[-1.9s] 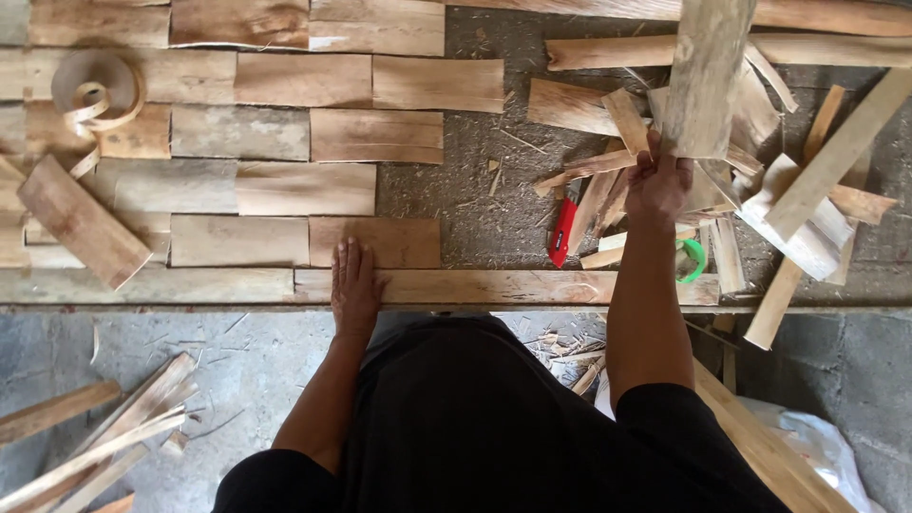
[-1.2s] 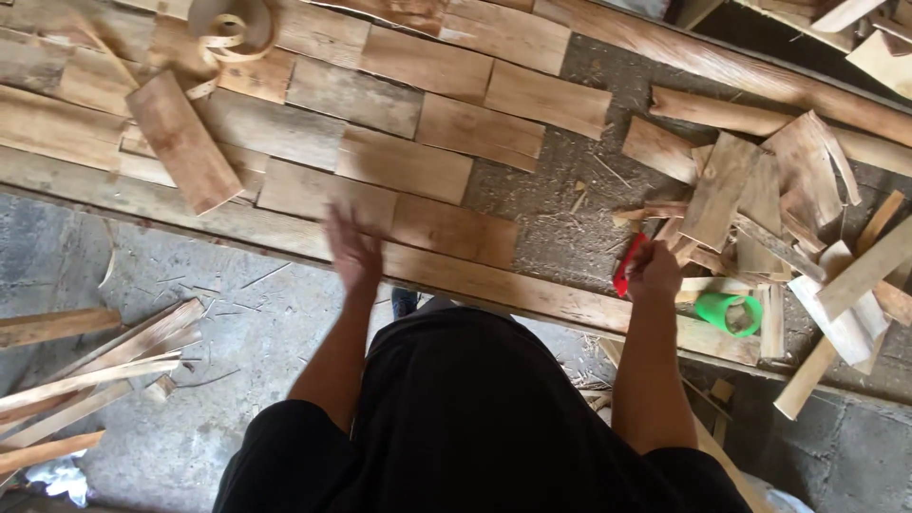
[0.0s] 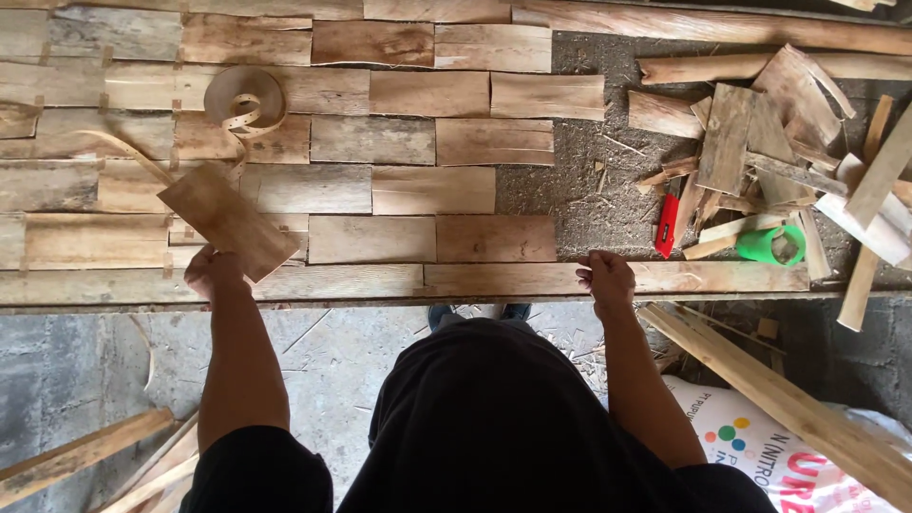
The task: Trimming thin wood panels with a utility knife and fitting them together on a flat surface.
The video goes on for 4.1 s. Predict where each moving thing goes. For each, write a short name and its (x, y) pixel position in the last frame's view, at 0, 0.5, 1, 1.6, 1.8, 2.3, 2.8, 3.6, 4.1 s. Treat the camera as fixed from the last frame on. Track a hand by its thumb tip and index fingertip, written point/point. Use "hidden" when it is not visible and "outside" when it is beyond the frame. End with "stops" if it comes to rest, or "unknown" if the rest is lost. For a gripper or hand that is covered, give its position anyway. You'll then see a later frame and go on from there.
brown rectangular wood panel: (228, 222) (188, 218) (514, 196) (614, 195) (616, 195) (618, 190) (618, 188) (629, 187) (626, 186)
red utility knife: (667, 222) (667, 222) (667, 222) (667, 222) (667, 222) (667, 222) (667, 222) (660, 211) (645, 188)
left hand: (226, 246)/(216, 240) (219, 261)/(219, 269) (479, 237)/(480, 222) (568, 220)/(572, 209) (577, 225)/(571, 206) (567, 235)/(581, 206) (572, 246)/(582, 206) (589, 252)/(595, 210) (589, 251)/(590, 208)
right hand: (594, 254)/(592, 252) (578, 253)/(575, 248) (558, 231)/(552, 221) (612, 221)/(611, 215) (612, 223)/(611, 216) (602, 238)/(604, 202) (604, 239)/(606, 208) (648, 231)/(661, 226) (629, 199)/(641, 192)

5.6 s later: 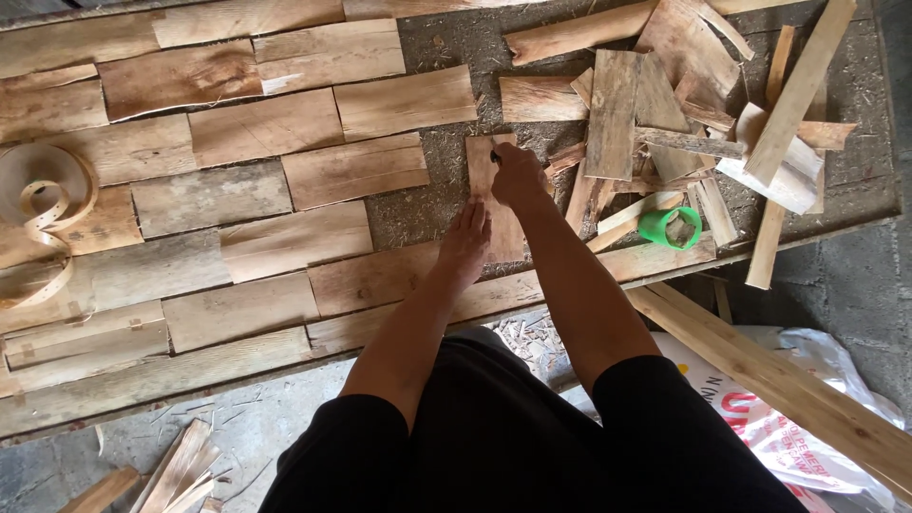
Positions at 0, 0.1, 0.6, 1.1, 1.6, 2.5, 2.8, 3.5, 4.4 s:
brown rectangular wood panel: (494, 198) (494, 198) (492, 199) (494, 201) (493, 202) (507, 202) (515, 196) (509, 191) (506, 184)
red utility knife: (497, 158) (495, 162) (496, 188) (499, 217) (499, 243) (546, 216) (544, 195) (543, 189) (523, 179)
left hand: (481, 242)/(485, 209) (481, 244)/(485, 210) (474, 248)/(485, 211) (473, 255)/(485, 214) (478, 247)/(486, 221) (477, 251)/(498, 219) (488, 246)/(503, 220) (502, 254)/(502, 207) (508, 248)/(503, 201)
right hand: (501, 172)/(495, 155) (501, 180)/(494, 159) (504, 201)/(496, 189) (503, 227)/(497, 215) (502, 258)/(500, 238) (545, 242)/(532, 222) (541, 217)/(529, 206) (550, 214)/(535, 193) (531, 201)/(523, 172)

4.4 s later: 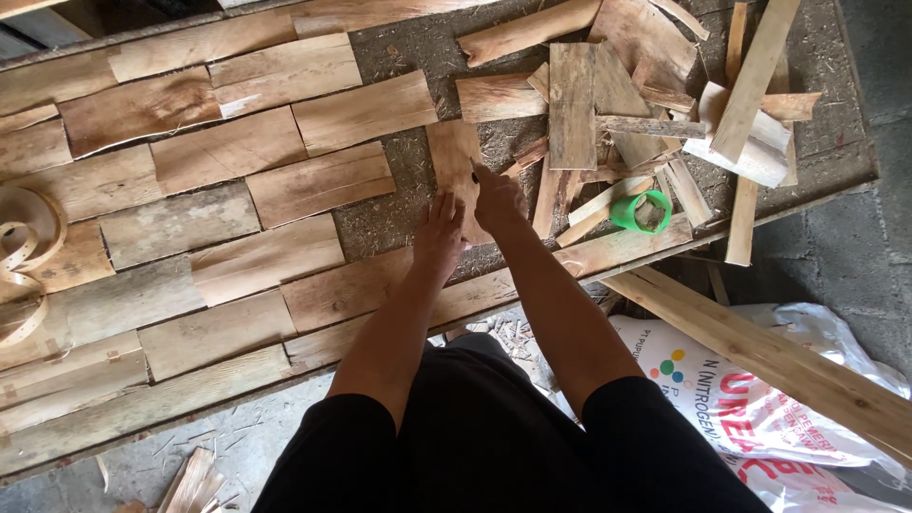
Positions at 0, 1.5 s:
red utility knife: (476, 175) (495, 264)
right hand: (485, 196)/(476, 169) (501, 277)/(492, 251)

